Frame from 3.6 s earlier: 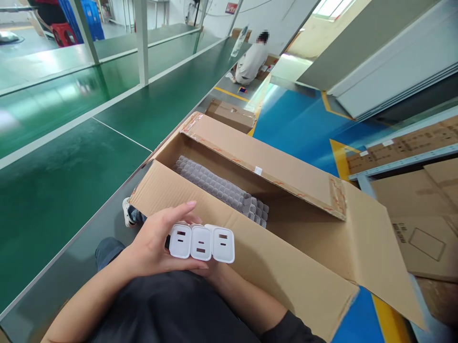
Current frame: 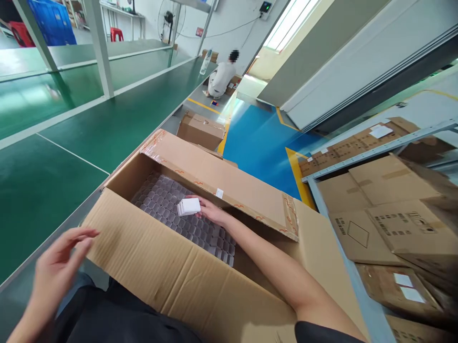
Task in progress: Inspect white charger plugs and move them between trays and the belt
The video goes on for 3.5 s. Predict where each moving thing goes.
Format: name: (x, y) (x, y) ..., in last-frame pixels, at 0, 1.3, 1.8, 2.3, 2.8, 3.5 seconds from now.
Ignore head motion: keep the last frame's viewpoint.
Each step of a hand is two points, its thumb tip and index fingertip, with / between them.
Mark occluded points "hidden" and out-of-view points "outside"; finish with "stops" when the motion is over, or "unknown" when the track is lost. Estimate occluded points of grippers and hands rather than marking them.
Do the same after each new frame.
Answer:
bunch of three white charger plugs: hidden (95, 330) (93, 337) (90, 338) outside outside

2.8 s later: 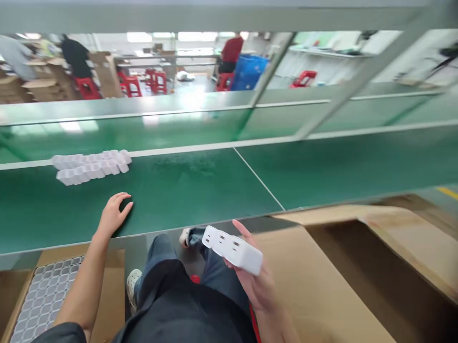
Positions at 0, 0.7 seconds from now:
bunch of three white charger plugs: (232, 249) (124, 161)
right hand: (238, 252)/(232, 223) (128, 164)/(131, 147)

